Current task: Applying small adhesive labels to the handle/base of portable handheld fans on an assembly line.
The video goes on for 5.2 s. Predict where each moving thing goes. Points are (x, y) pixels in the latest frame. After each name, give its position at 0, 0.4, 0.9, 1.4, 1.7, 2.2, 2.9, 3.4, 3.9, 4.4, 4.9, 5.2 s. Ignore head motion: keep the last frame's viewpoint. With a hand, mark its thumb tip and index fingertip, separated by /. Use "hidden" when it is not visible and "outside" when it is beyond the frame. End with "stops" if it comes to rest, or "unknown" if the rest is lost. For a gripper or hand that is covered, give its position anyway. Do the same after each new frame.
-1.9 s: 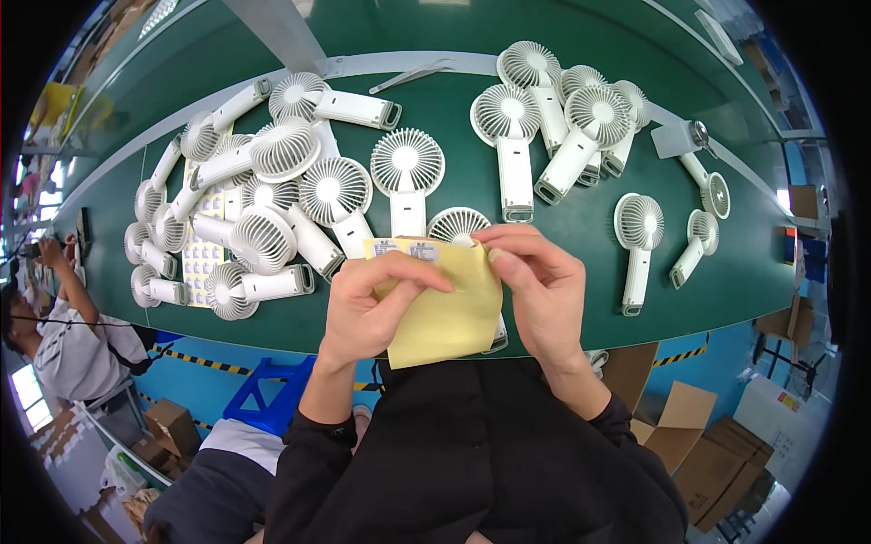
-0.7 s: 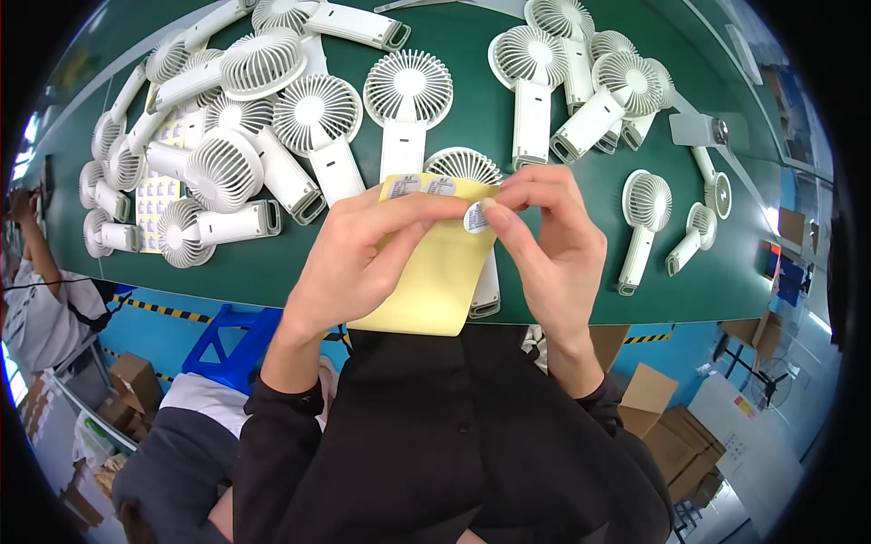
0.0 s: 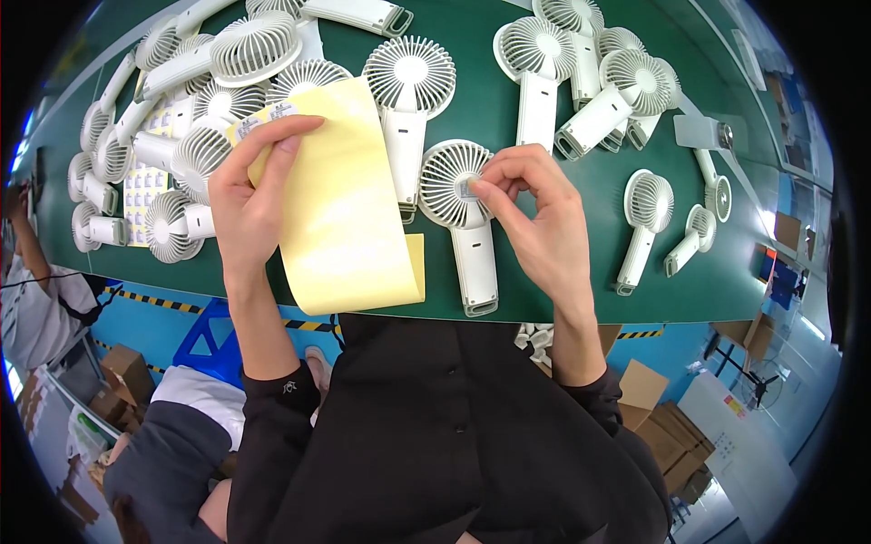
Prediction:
yellow label backing sheet: (340, 197) (342, 198) (342, 195) (342, 198) (339, 196) (336, 130) (376, 151) (373, 155) (376, 163) (369, 149) (390, 148) (410, 165)
white handheld fan: (465, 218) (465, 218) (465, 218) (465, 218) (462, 217) (474, 204) outside stops
white handheld fan: (536, 79) (536, 79) (536, 79) (536, 79) (536, 79) (536, 79) (536, 79) (523, 80) (566, 96) (566, 100) (559, 106) (501, 147)
left hand: (293, 138)/(312, 120) (294, 137)/(311, 121) (292, 136)/(310, 120) (292, 138)/(310, 124) (292, 137)/(309, 124) (259, 52)/(277, 38) (340, 60)/(363, 55) (335, 61)/(354, 53) (341, 64)/(355, 58) (317, 52)/(334, 45) (345, 60)/(339, 28) (385, 90)/(380, 43)
right hand: (481, 189)/(487, 183) (480, 188)/(488, 181) (479, 188)/(487, 179) (476, 188)/(487, 180) (468, 180)/(484, 155) (478, 235)/(519, 212) outside (516, 112)/(552, 97) (542, 122)/(536, 105) (544, 127)/(537, 105) (534, 138)/(527, 109) (485, 164)/(508, 176)

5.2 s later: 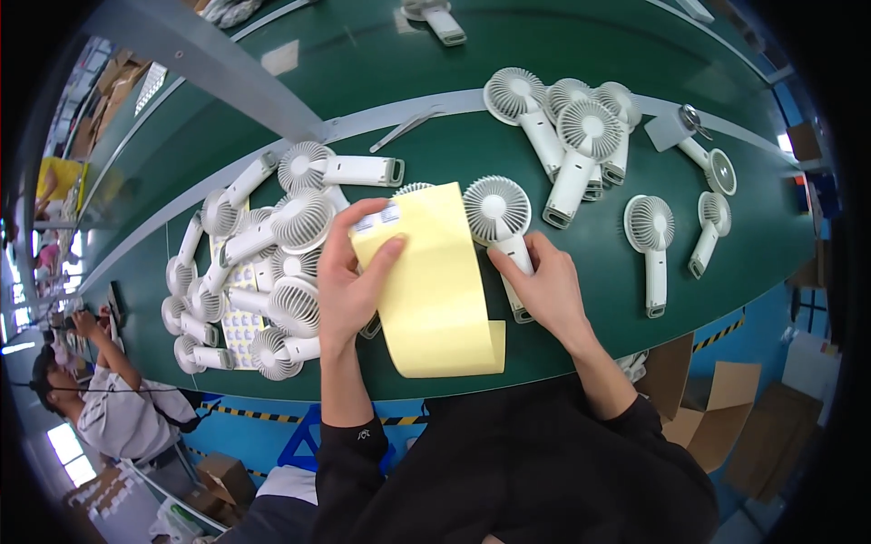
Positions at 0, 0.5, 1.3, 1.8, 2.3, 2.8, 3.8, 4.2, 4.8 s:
yellow label backing sheet: (433, 286) (454, 319) (462, 323) (462, 320) (440, 299) (442, 296) (431, 287) (397, 271) (398, 276)
white handheld fan: (505, 238) (494, 240) (494, 240) (494, 240) (494, 240) (494, 240) (494, 240) (441, 91) (394, 27)
left hand: (398, 239)/(382, 204) (429, 261)/(434, 228) (447, 270)/(459, 240) (447, 270)/(465, 243) (404, 242)/(421, 223) (405, 243)/(422, 224) (376, 236)/(388, 214) (319, 230)/(330, 210) (321, 235)/(335, 215)
right hand: (496, 258)/(519, 258) (459, 267)/(457, 244) (487, 241)/(488, 228) (489, 244)/(489, 238) (509, 215)/(516, 212) (509, 213)/(517, 212) (504, 251)/(536, 236) (432, 101)/(453, 103) (543, 104)/(575, 112)

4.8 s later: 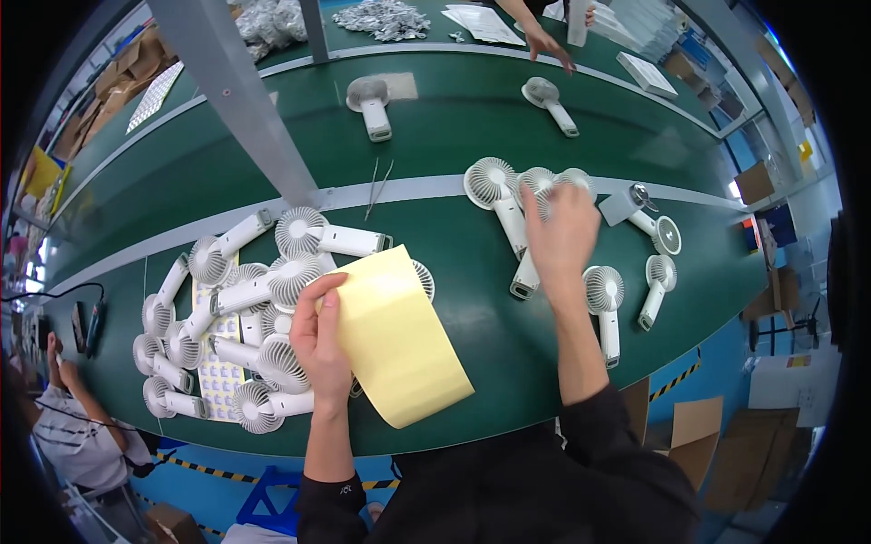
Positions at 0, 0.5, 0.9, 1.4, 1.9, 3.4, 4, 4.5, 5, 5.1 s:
yellow label backing sheet: (395, 337) (370, 339) (318, 272) (298, 275) (389, 337) (443, 397) (452, 387) (413, 355) (396, 343) (397, 342)
white handheld fan: (542, 248) (568, 236) (589, 241) (594, 245) (560, 255) (480, 320) stops
metal tweezers: (377, 189) (377, 189) (377, 189) (359, 193) (358, 204) stops
left hand: (328, 295)/(340, 278) (328, 276)/(349, 263) (361, 170)/(328, 177) (336, 200)/(329, 189) (381, 201)/(384, 196) (448, 338)/(449, 272) (468, 345)/(464, 290) (408, 313)/(417, 281) (370, 289)/(375, 266) (370, 288)/(375, 265)
right hand: (522, 192)/(548, 199) (544, 252)/(558, 248) (564, 265)/(553, 245) (574, 269)/(557, 250) (549, 281)/(533, 260) (452, 323)/(447, 306) (487, 300)/(487, 282) (492, 289)/(495, 284) (486, 292)/(488, 287) (485, 292)/(488, 287)

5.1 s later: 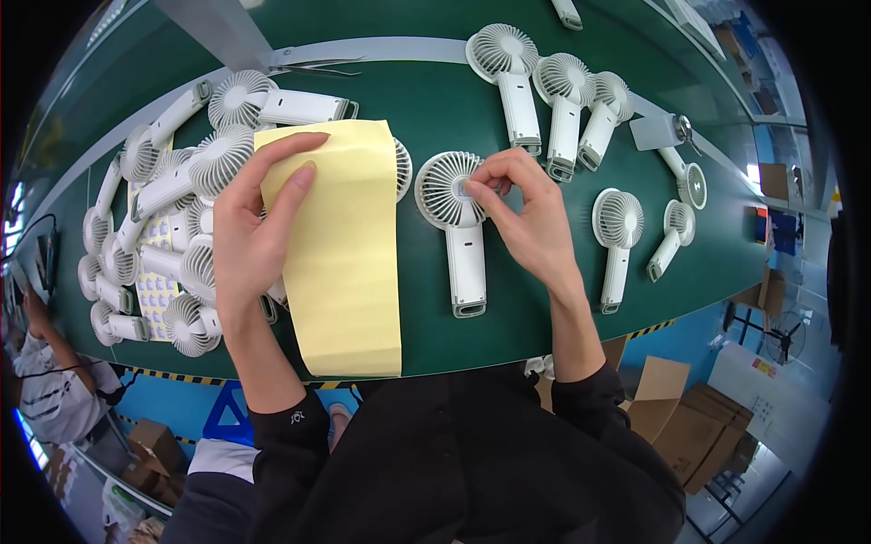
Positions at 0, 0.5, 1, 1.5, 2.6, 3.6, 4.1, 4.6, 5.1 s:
yellow label backing sheet: (343, 248) (352, 252) (297, 233) (345, 249) (363, 258) (422, 236) (463, 218) stops
white handheld fan: (461, 224) (461, 224) (454, 153) outside stops
white handheld fan: (674, 237) (674, 237) (674, 237) (674, 237) (686, 243) (514, 155) (382, 213) (393, 193) (375, 193)
left hand: (310, 171)/(320, 139) (306, 172)/(317, 143) (219, 165)/(221, 133) (277, 148)/(284, 131) (272, 160)/(277, 144) (381, 190)/(395, 150) (427, 233)/(428, 199) (421, 220)/(419, 185) (381, 202)/(378, 165)
right hand: (473, 189)/(477, 182) (478, 177)/(484, 160) (448, 187)/(479, 175) outside (668, 237)/(670, 245) (487, 195)/(478, 196) (392, 276)/(371, 214) (389, 254)/(397, 201) (359, 253)/(396, 216)

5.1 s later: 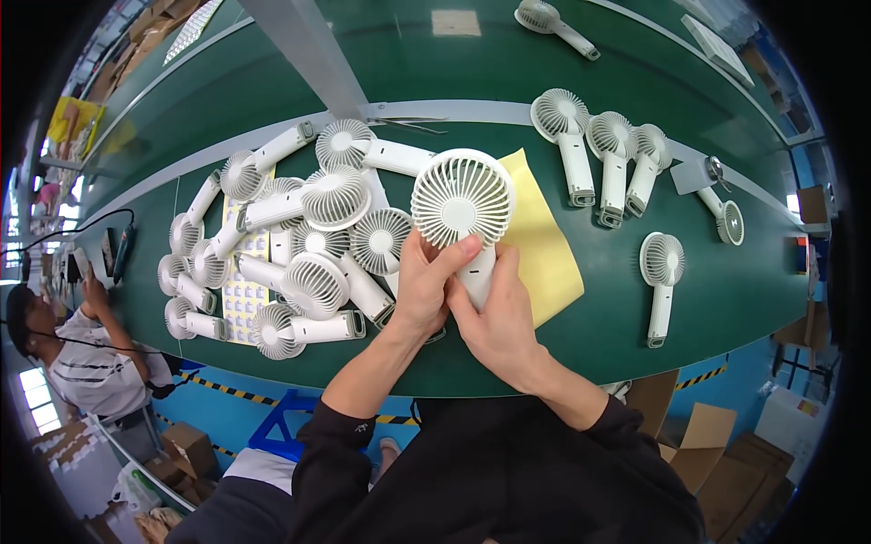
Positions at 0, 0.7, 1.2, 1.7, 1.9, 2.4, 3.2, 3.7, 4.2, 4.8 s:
yellow label backing sheet: (538, 245) (426, 208) (471, 285) (464, 284) (468, 280) (492, 83) (439, 45) stops
white handheld fan: (468, 231) (537, 232) (539, 254) (546, 246) (544, 247) (573, 243) (548, 256) (540, 246) stops
left hand: (471, 239)/(467, 210) (333, 178)/(341, 157) (436, 220)/(437, 183) (451, 224)/(449, 182) (440, 216)/(438, 178) (374, 46)/(374, 30) (412, 96)/(384, 69) (230, 323)/(230, 333) (264, 301)/(224, 302) (227, 300)/(229, 305)
right hand: (449, 281)/(480, 252) (515, 262)/(543, 247) (527, 272)/(541, 273) (529, 268)/(545, 270) (528, 267)/(543, 265) (555, 262)/(561, 264) (537, 276)/(547, 273) (533, 259)/(550, 262) (536, 259)/(556, 264) (534, 261)/(558, 269)

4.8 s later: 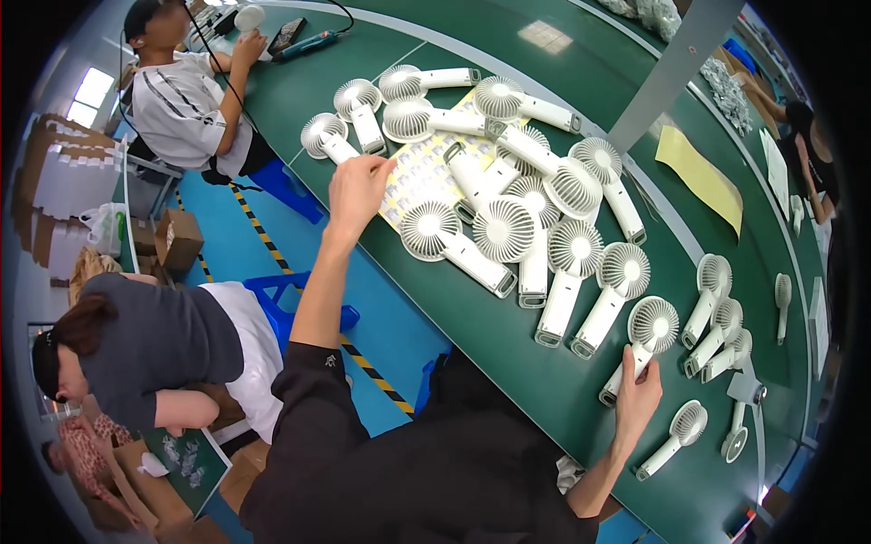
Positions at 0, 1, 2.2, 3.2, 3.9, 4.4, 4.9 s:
white handheld fan: (644, 345) (640, 348) (640, 348) (640, 348) (640, 348) (645, 342) (700, 152)
yellow sheet full of round labels: (425, 177) (684, 219) (667, 268) (657, 262) (656, 269) (637, 295) (632, 266)
left hand: (392, 163)/(385, 168) (639, 190)/(643, 164) (636, 319)/(652, 315) (631, 262)/(637, 270) (629, 270)/(637, 279) (590, 246)/(588, 293) (575, 216)/(579, 261)
right hand: (630, 350)/(633, 369) (651, 362)/(637, 363) (638, 340)/(654, 331) (658, 339)/(663, 337) (659, 330)/(672, 323) (629, 332)/(672, 303) (705, 153)/(719, 153)

